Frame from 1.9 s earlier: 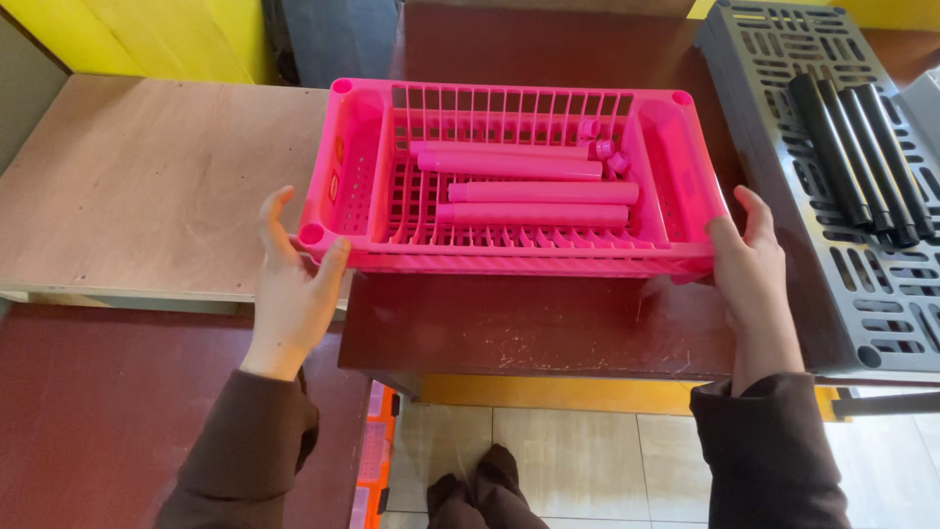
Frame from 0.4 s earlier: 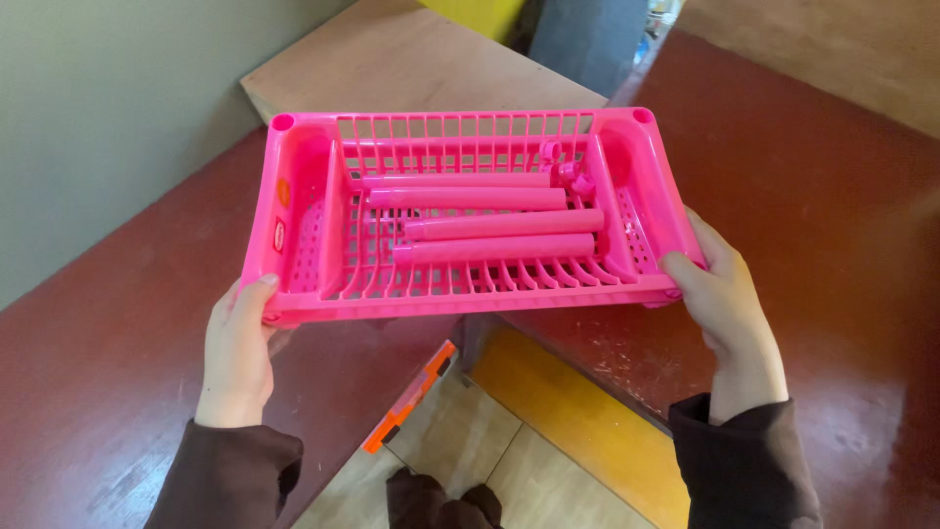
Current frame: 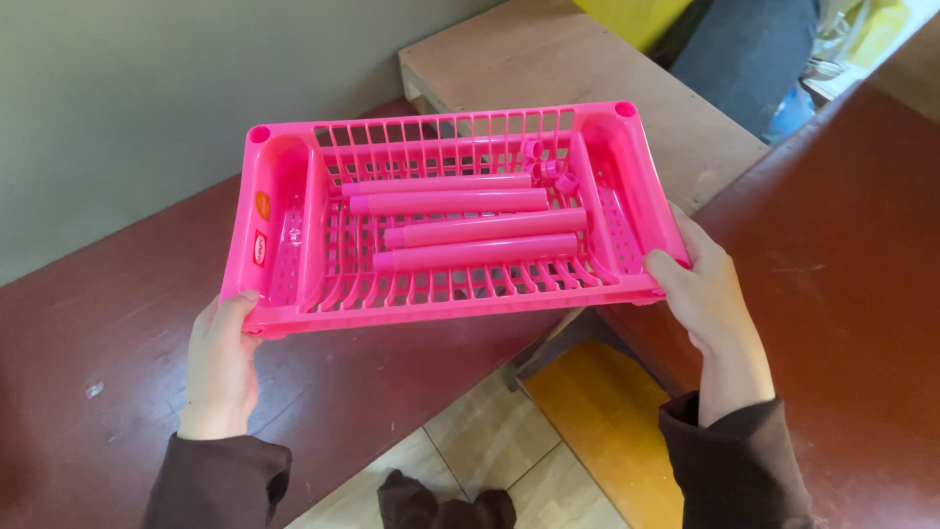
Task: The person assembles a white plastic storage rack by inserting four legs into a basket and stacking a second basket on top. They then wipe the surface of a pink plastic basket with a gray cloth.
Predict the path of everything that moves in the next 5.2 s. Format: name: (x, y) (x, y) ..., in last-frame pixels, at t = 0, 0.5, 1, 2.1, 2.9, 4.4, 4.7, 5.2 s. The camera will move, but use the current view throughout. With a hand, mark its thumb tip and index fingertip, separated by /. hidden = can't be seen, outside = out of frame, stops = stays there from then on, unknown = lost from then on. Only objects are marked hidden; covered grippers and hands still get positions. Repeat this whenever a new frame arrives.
pink slotted dish rack with tubes: (449, 220) (244, 305) (254, 341) (245, 349) (247, 350) (5, 486) outside outside
pink lattice basket: (449, 232) (237, 314) (246, 348) (238, 353) (240, 353) stops
left hand: (245, 297)/(265, 284) (72, 445)/(86, 420) (116, 468)/(118, 442) (89, 433)/(68, 414) (89, 438)/(71, 420) outside outside outside
right hand: (650, 258)/(648, 199) (386, 280)/(378, 236) (372, 316)/(368, 277) (370, 306)/(376, 286) (370, 303)/(377, 284) (148, 413)/(164, 380) (21, 526)/(46, 480) (52, 528)/(71, 467)

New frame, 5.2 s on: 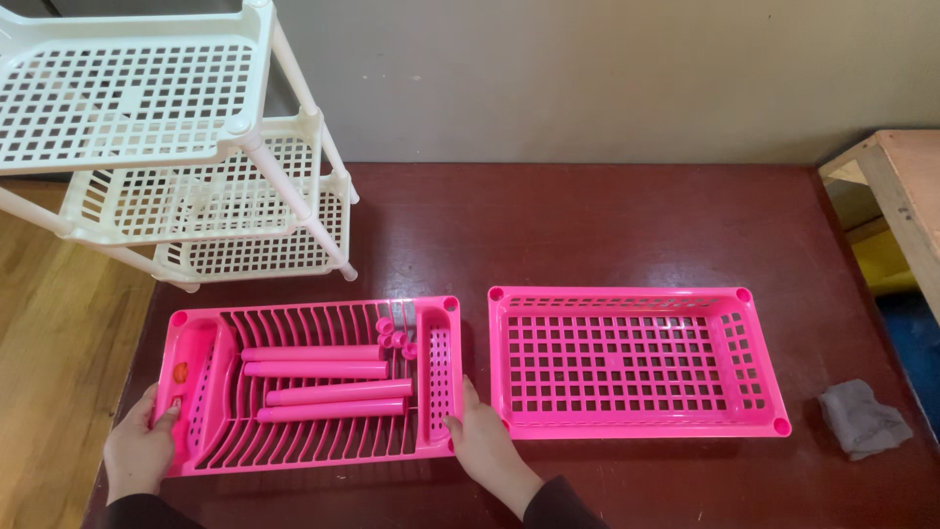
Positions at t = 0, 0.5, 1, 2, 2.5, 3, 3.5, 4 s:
gray cloth: (864, 419) (864, 419) (864, 419) (866, 411) (841, 379) (661, 406) (632, 427) (631, 373)
left hand: (175, 406)/(159, 384) (202, 399)/(153, 369) (477, 374)/(459, 320) (669, 455)/(671, 409) (697, 457)/(677, 406) (646, 411)/(631, 367) (620, 440)/(614, 436) (572, 368)/(600, 382)
right hand: (447, 417)/(466, 370) (448, 412)/(469, 355) (571, 391)/(589, 344) (826, 435)/(853, 406) (853, 379)/(848, 369) (678, 406)/(668, 390) (658, 379)/(652, 364) (648, 403)/(640, 379)

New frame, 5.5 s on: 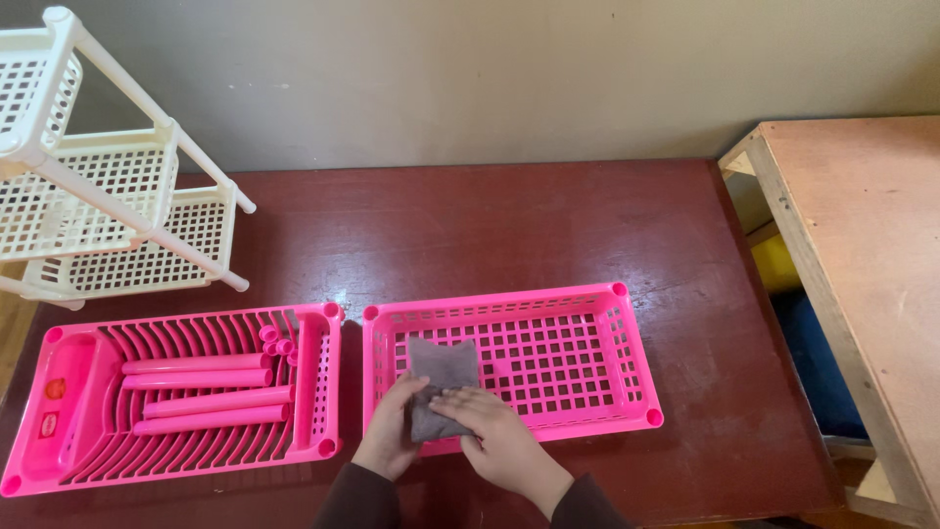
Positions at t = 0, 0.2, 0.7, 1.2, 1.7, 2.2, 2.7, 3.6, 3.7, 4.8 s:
gray cloth: (442, 386) (452, 383) (460, 405) (511, 333) (467, 340) (527, 338) (464, 339) (421, 352) (458, 345) (511, 365)
left hand: (421, 382)/(434, 367) (419, 379)/(443, 375) (453, 421)/(455, 391) (437, 471)/(431, 413) (438, 458)/(427, 436) (438, 460)/(428, 438) (436, 458)/(419, 444) stops
right hand: (470, 436)/(438, 402) (472, 410)/(450, 386) (479, 411)/(459, 365) (505, 354)/(513, 326) (475, 366)/(460, 330) (515, 348)/(530, 321) (472, 367)/(458, 332) (423, 377)/(405, 352) (464, 374)/(454, 343) (517, 389)/(497, 361)

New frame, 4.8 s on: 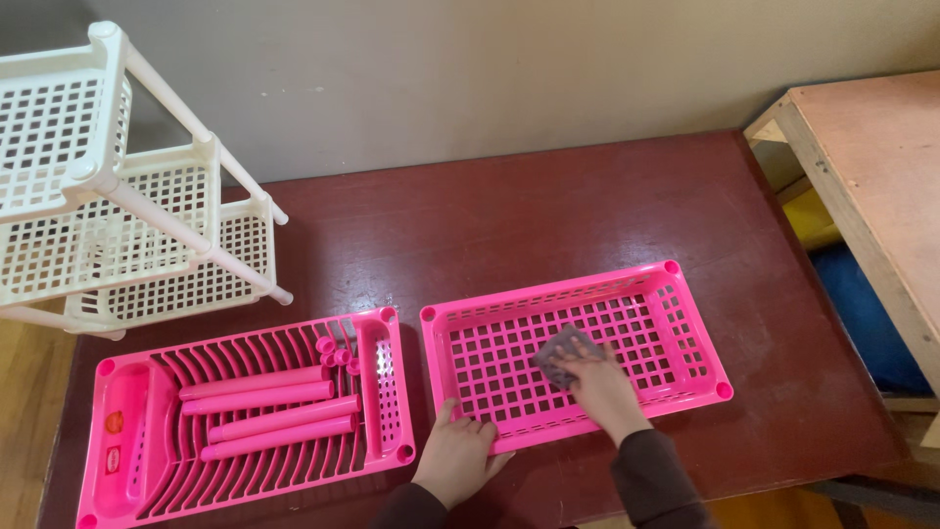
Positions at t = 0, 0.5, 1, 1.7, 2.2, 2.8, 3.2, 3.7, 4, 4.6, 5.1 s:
gray cloth: (566, 357) (552, 369) (578, 384) (504, 400) (635, 366) (601, 353) (582, 355) (640, 325) (556, 358) (578, 339) (640, 320)
left hand: (507, 454)/(485, 441) (514, 459)/(483, 438) (508, 456)/(482, 438) (510, 453)/(486, 424) (499, 453)/(481, 431) (545, 439)/(535, 414) (550, 443)/(536, 427) (570, 435)/(537, 431) stops
right hand: (575, 381)/(550, 354) (553, 388)/(554, 379) (583, 399)/(576, 395) (509, 418)/(495, 411) (645, 379)/(639, 365) (626, 371)/(603, 355) (580, 377)/(571, 357) (634, 340)/(626, 319) (560, 380)/(536, 361) (578, 363)/(562, 339) (644, 341)/(628, 317)

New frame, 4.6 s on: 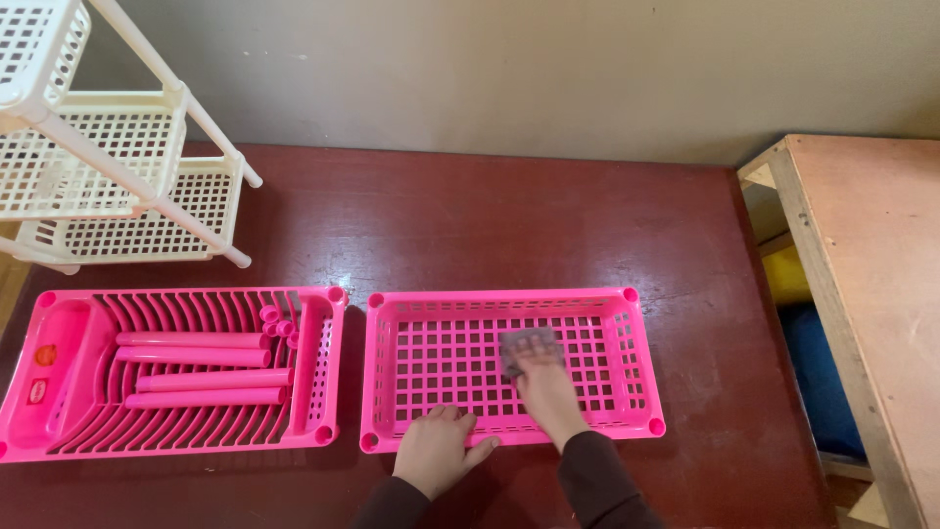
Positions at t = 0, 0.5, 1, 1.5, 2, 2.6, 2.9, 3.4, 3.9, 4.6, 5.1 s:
gray cloth: (529, 351) (594, 342) (521, 370) (500, 349) (584, 334) (500, 337) (586, 341) (488, 360) (520, 373) (558, 379) (589, 400)
right hand: (524, 374)/(514, 349) (594, 363)/(584, 338) (533, 389)/(513, 373) (498, 370)/(486, 350) (587, 349)/(585, 326) (494, 358)/(489, 328) (582, 363)/(585, 328) (496, 383)/(483, 352) (516, 396)/(507, 364) (558, 399)/(547, 379) (590, 407)/(586, 407)

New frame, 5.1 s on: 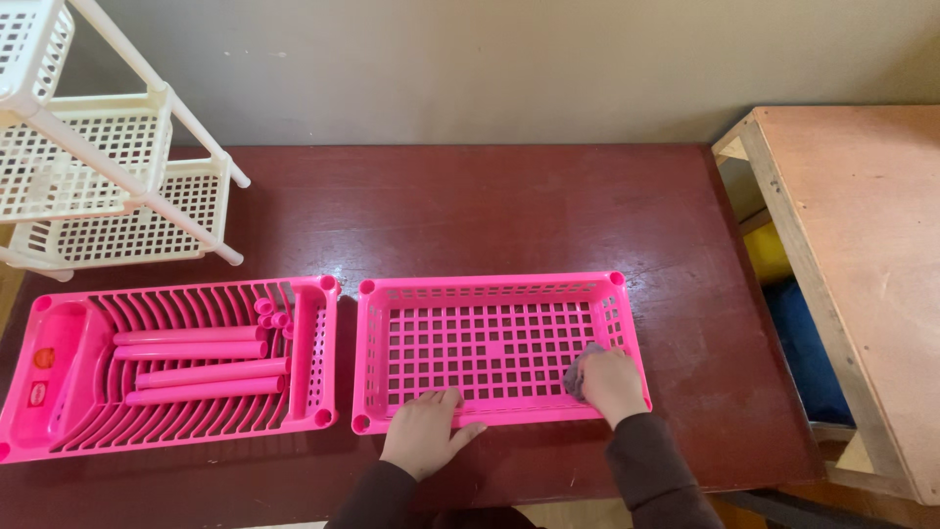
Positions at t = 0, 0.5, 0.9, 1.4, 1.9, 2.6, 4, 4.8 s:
gray cloth: (583, 372) (511, 383) (515, 340) (549, 332) (423, 322) (458, 321) (561, 314) (526, 317)
left hand: (482, 426)/(453, 409) (477, 428)/(451, 411) (435, 392)/(430, 365) (406, 383)/(388, 336) (410, 390)/(388, 336) (412, 396)/(389, 345) (404, 389)/(389, 375) (408, 397)/(394, 376)
right hand: (584, 378)/(580, 379) (496, 395)/(485, 396) (523, 358)/(523, 334) (550, 341)/(543, 331) (421, 341)/(412, 314) (443, 334)/(448, 307) (563, 331)/(558, 304) (512, 335)/(518, 307)

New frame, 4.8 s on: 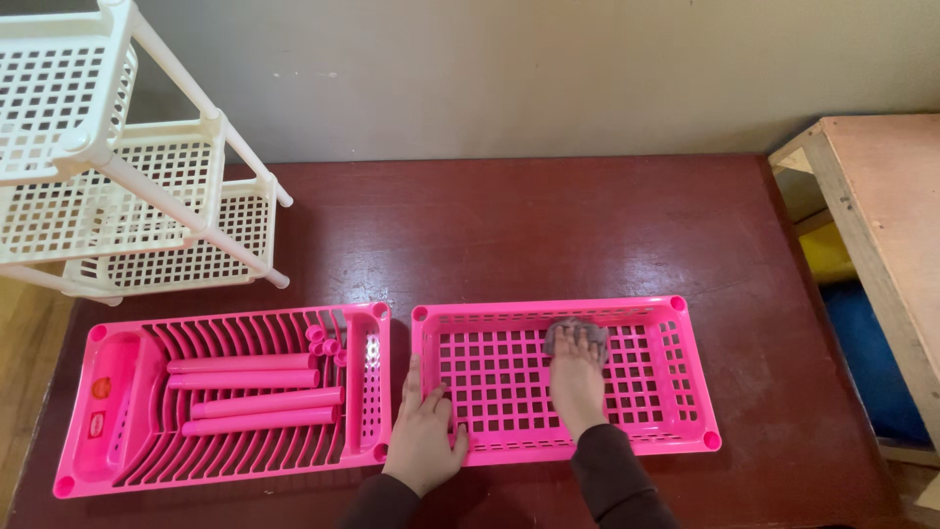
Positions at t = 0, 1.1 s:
right hand: (561, 359)/(565, 330) (581, 358)/(575, 324)

